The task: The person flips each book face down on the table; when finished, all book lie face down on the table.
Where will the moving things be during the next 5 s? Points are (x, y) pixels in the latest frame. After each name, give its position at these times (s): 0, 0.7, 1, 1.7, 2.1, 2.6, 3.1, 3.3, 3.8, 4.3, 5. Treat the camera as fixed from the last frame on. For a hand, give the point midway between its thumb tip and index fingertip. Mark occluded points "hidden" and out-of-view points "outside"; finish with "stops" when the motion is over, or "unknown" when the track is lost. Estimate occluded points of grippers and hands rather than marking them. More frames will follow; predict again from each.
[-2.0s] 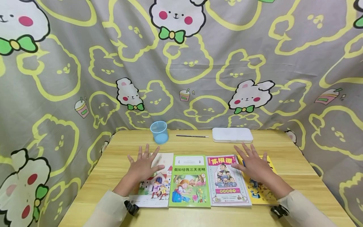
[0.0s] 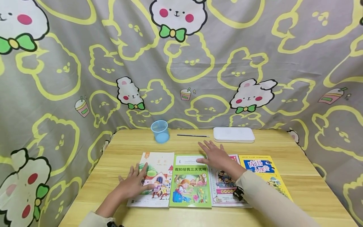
left hand: (150, 176) (143, 186) (141, 190) (139, 195) (138, 195) (138, 194) (138, 194) (138, 193) (137, 188) (137, 181) (139, 181)

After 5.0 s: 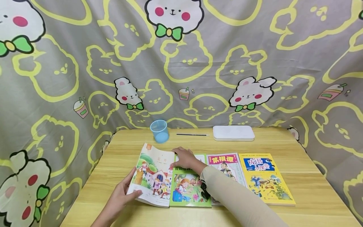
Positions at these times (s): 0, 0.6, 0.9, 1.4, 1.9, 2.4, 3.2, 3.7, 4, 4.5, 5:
white book with illustrated front cover: (153, 174) (153, 173) (153, 172) (152, 172) (151, 172) (151, 171) (149, 171) (142, 172) (140, 171) (143, 170) (150, 170)
left hand: (138, 181) (138, 179) (137, 179) (137, 178) (138, 178) (140, 178) (141, 179) (136, 179) (136, 179) (142, 177) (151, 178)
right hand: (170, 159) (170, 159) (170, 159) (165, 157) (156, 152) (150, 142) (148, 140) (143, 141) (143, 140) (147, 141) (154, 143)

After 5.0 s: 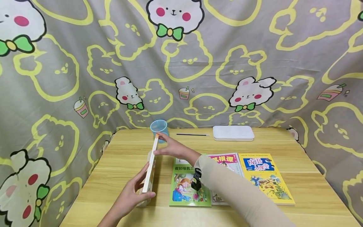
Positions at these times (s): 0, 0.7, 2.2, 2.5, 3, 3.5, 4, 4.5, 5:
left hand: (152, 177) (159, 183) (162, 189) (161, 189) (163, 191) (165, 192) stops
right hand: (155, 142) (163, 146) (165, 154) (166, 156) (167, 157) (168, 158) (168, 157) (169, 158) (177, 158)

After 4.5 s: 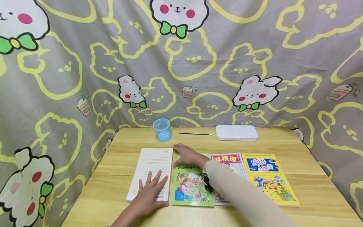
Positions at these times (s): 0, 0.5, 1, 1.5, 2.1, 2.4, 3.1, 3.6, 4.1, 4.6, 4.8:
right hand: (172, 157) (179, 157) (188, 157) (199, 158) (202, 160) stops

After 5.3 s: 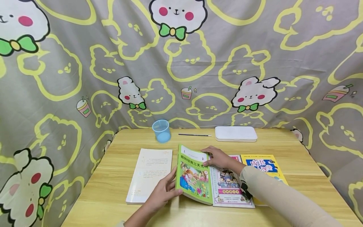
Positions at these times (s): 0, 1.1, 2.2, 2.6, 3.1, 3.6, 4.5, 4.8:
green paperback book: (195, 174) (194, 172) (194, 171) (191, 170) (186, 169) (181, 168) (183, 167) (186, 168)
left hand: (180, 179) (182, 178) (185, 177) (184, 176) (182, 173) (179, 173) (185, 174) (188, 175)
right hand: (202, 158) (201, 157) (186, 142) (184, 141) (181, 139) (179, 139) (183, 140) (186, 140)

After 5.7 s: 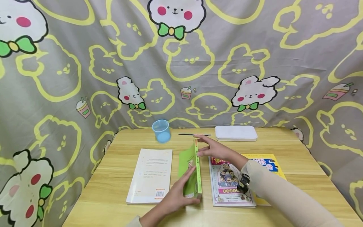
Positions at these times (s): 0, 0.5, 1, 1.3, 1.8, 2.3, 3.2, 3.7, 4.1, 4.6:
left hand: (198, 184) (201, 190) (199, 198) (196, 196) unknown
right hand: (196, 145) (201, 150) (205, 153) (206, 156) (204, 157) (204, 158) (204, 159) (205, 159) (212, 159) (223, 159)

